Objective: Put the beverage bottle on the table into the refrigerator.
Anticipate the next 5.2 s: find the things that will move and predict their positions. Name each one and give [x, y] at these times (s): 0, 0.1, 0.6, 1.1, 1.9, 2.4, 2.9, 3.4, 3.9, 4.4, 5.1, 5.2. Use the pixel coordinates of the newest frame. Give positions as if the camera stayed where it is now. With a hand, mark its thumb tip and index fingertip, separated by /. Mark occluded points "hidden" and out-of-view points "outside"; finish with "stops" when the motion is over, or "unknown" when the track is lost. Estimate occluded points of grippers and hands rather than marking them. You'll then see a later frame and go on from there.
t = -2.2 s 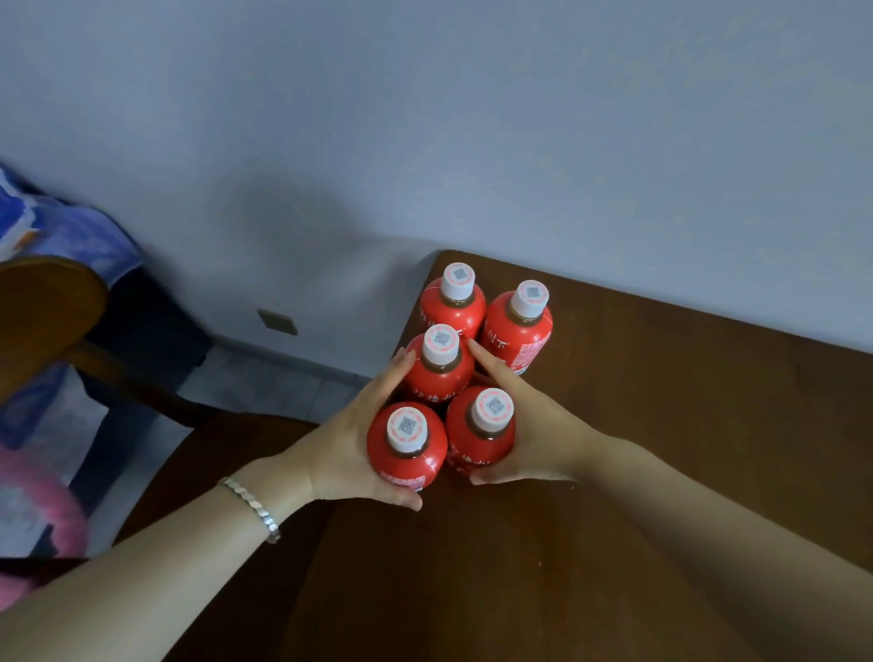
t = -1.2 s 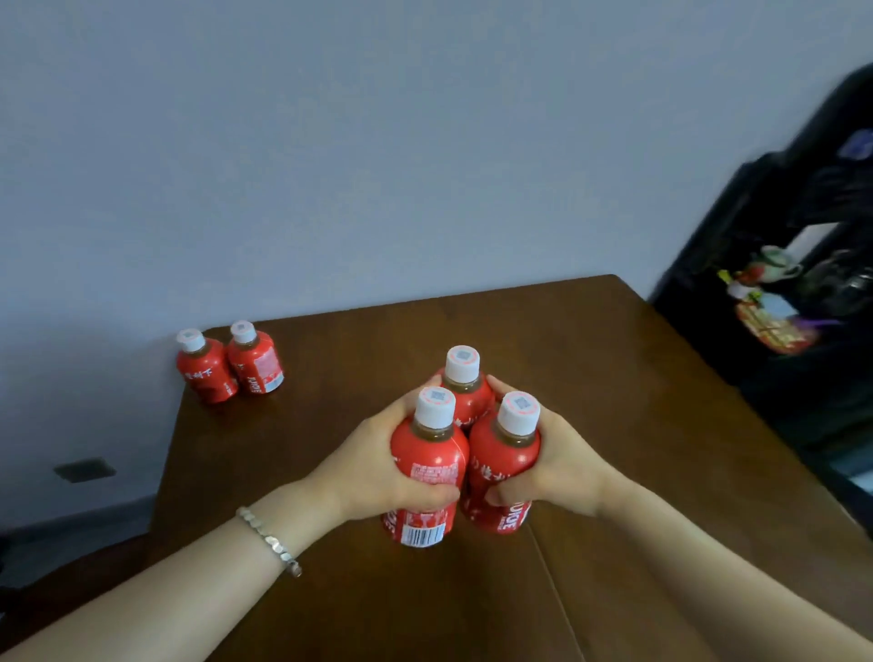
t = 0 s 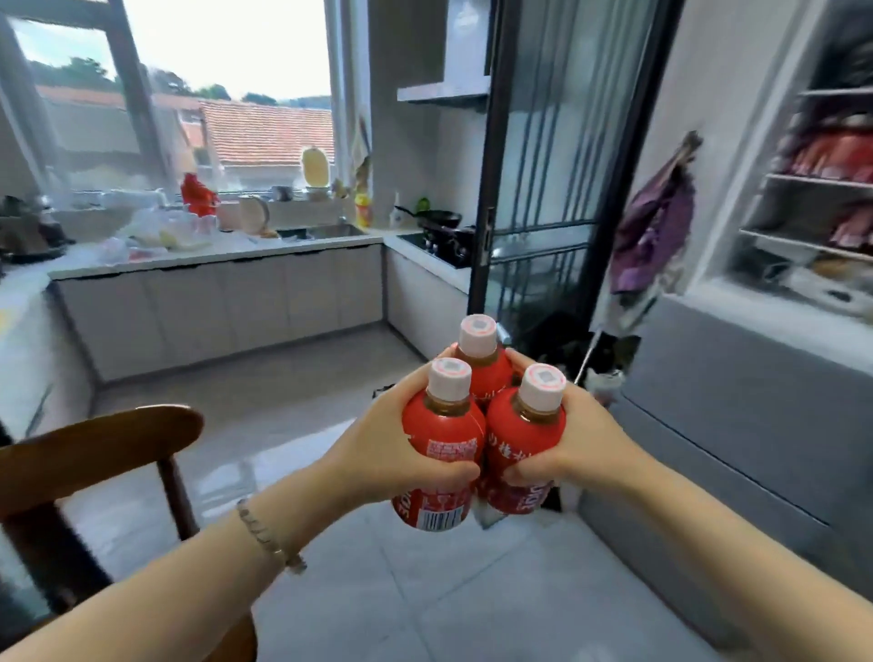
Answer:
red juice bottle with white cap: [441, 448] [517, 374] [776, 301] [870, 250] [866, 225] [860, 223] outside outside outside outside [844, 212] [846, 211]
red juice bottle with white cap: [524, 441] [584, 392] [832, 323] outside outside outside outside outside outside outside outside outside
red juice bottle with white cap: [479, 366] [545, 331] [796, 293] outside outside outside outside outside outside stops
left hand: [480, 468]/[471, 369] [543, 409]/[544, 324] [783, 336]/[797, 286] outside outside outside outside outside outside outside [868, 211]/[852, 194] [872, 213]/[853, 194]
right hand: [506, 476]/[492, 344] [567, 427]/[561, 315] [807, 348]/[812, 276] outside outside outside outside outside outside outside outside outside

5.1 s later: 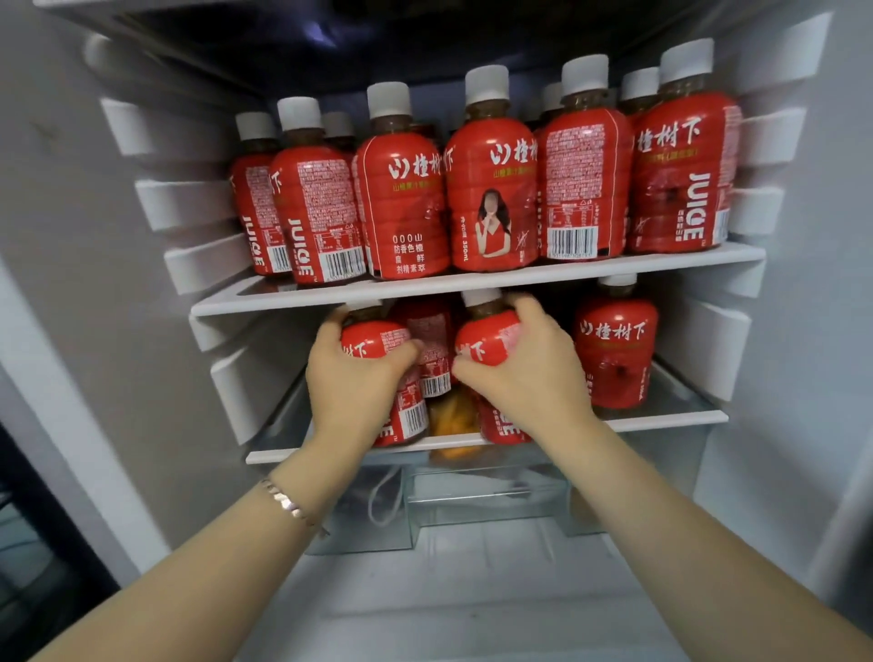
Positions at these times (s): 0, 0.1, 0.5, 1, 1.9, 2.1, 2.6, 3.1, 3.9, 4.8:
red juice bottle with white cap: [382, 375] [387, 375] [439, 362] stops
red juice bottle with white cap: [494, 369] [513, 366] [520, 363] [528, 366] stops
left hand: [417, 338]/[364, 301] [426, 339]/[367, 304] [463, 329]/[404, 290] [294, 541]/[308, 557] unknown
right hand: [447, 354]/[489, 295] [464, 346]/[516, 294] [487, 327]/[537, 298] [387, 518]/[382, 504] unknown

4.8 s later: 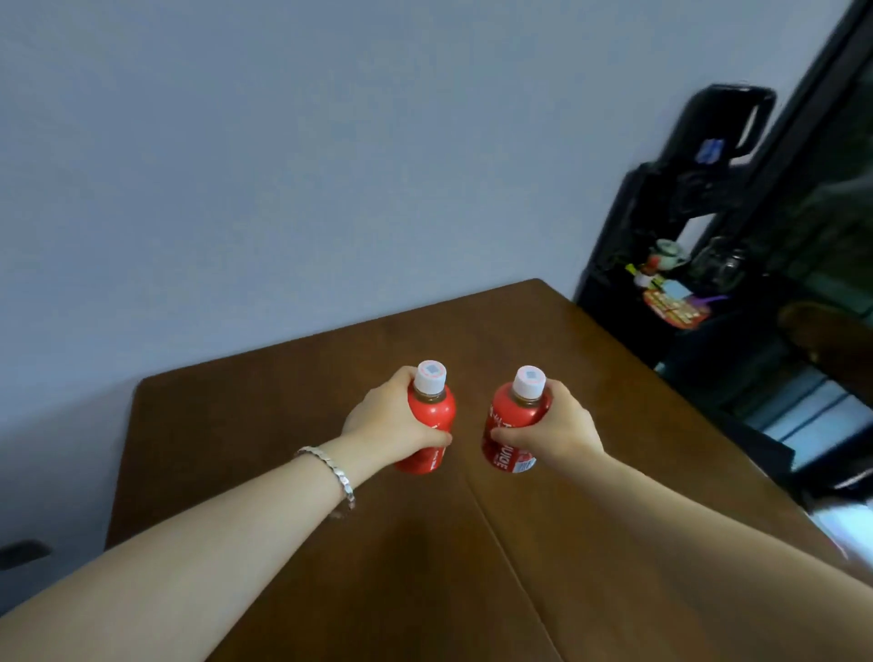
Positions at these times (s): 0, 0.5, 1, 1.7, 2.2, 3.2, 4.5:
red juice bottle with white cap: [427, 419] outside outside hidden hidden hidden hidden
red juice bottle with white cap: [517, 420] outside hidden hidden hidden hidden hidden
left hand: [458, 437]/[432, 375] outside unknown
right hand: [489, 431]/[528, 383] outside unknown

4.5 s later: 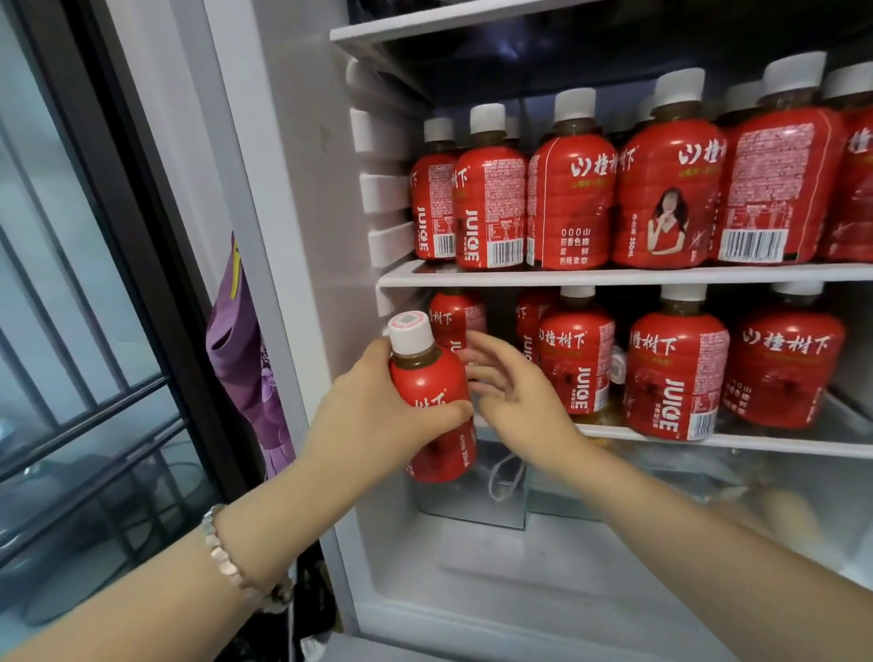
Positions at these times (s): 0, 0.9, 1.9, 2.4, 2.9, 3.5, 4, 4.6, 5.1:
red juice bottle with white cap: [574, 355] [574, 355] [554, 348] [446, 340] [452, 336] [469, 316] stops
red juice bottle with white cap: [431, 401] [469, 352] [453, 321] hidden hidden hidden hidden hidden hidden
red juice bottle with white cap: [535, 322] [535, 322] [535, 322] [535, 322] [534, 336] [511, 355] [447, 344] stops
red juice bottle with white cap: [617, 358] [617, 358] [617, 358] [617, 358] [617, 358] [617, 358] [617, 358] [617, 358] [588, 328]
left hand: [474, 406]/[426, 342] [430, 360]/[452, 350] [471, 342]/[470, 310] [465, 349]/[456, 294] [467, 354]/[462, 286] [434, 356]/[422, 299] [473, 365]/[450, 309] [464, 366]/[440, 309] [468, 380]/[445, 316]
right hand: [476, 403]/[463, 330] [432, 344]/[483, 299] [518, 350]/[594, 289] [469, 372]/[463, 326] [503, 329]/[556, 289] [487, 352]/[532, 293] [484, 358]/[479, 323] [474, 368]/[470, 334] [583, 368]/[583, 344]

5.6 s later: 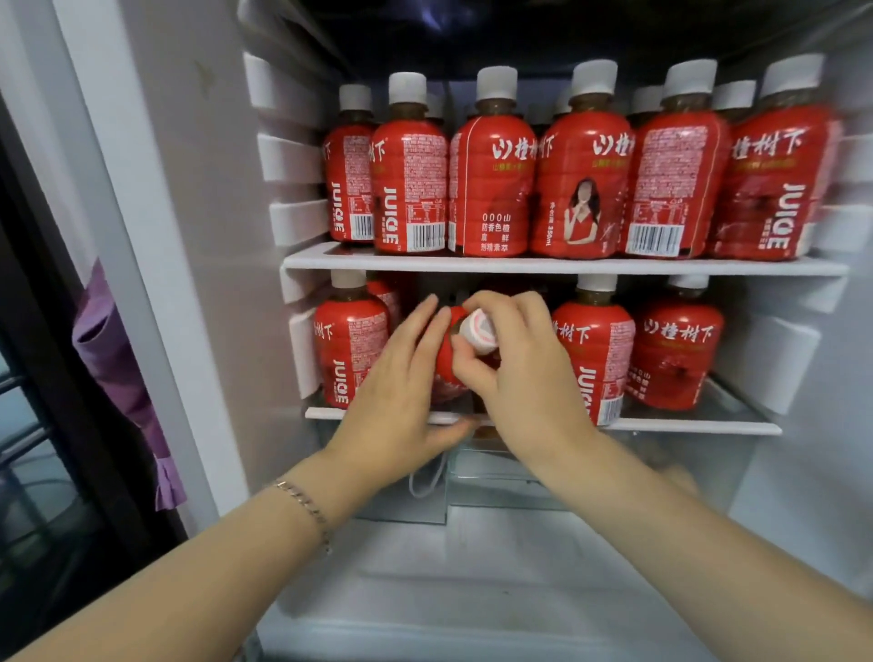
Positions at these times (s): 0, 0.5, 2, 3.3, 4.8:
red juice bottle with white cap: [592, 352] [591, 352] [444, 351] hidden hidden
red juice bottle with white cap: [461, 349] [443, 365] hidden hidden hidden
red juice bottle with white cap: hidden [548, 355] [572, 337] [446, 364] [439, 342]
left hand: [476, 411]/[450, 305] [478, 373]/[432, 291] [490, 336]/[430, 290] [489, 376]/[447, 278] [466, 336]/[401, 300]
right hand: [449, 342]/[456, 304] [544, 331]/[647, 249] [538, 356]/[515, 340] [421, 298]/[428, 305] [476, 318]/[528, 290]

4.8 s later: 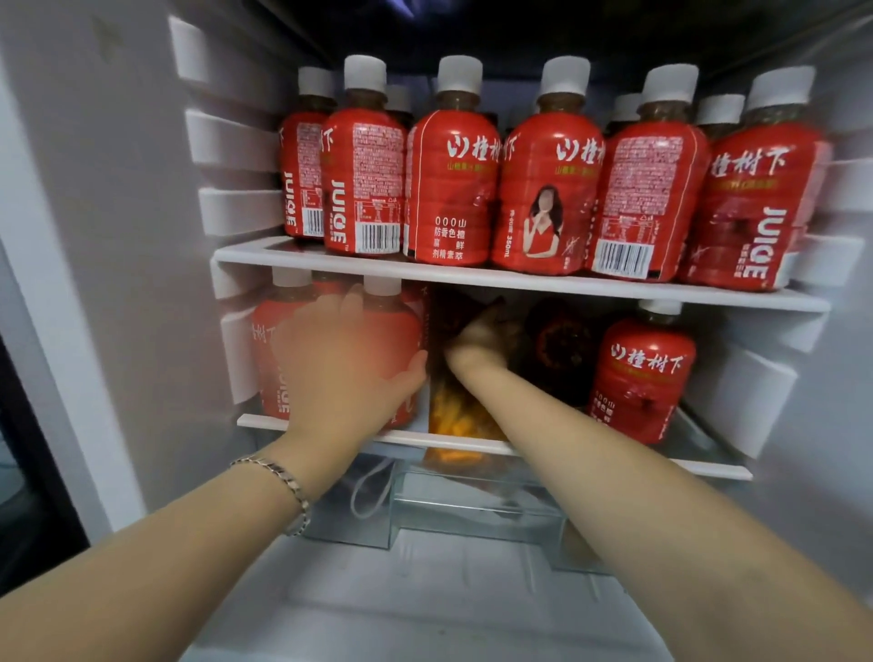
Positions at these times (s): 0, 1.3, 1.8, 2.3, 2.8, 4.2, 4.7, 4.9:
red juice bottle with white cap: [387, 352] [401, 335] [386, 336] [386, 336] hidden hidden hidden hidden
red juice bottle with white cap: hidden [539, 382] [459, 367] [453, 362] [424, 364] [381, 353] stops
left hand: [417, 348]/[351, 304] [407, 353]/[415, 272] [374, 334]/[373, 298] [497, 344]/[462, 305] [462, 354]/[433, 299] [398, 341]/[345, 312] stops
right hand: [443, 328]/[501, 302] [516, 373]/[574, 348] [418, 376]/[496, 330] [402, 389]/[495, 336] [384, 436]/[426, 358] [419, 349]/[421, 326] [519, 343]/[540, 302] [466, 350]/[522, 341]

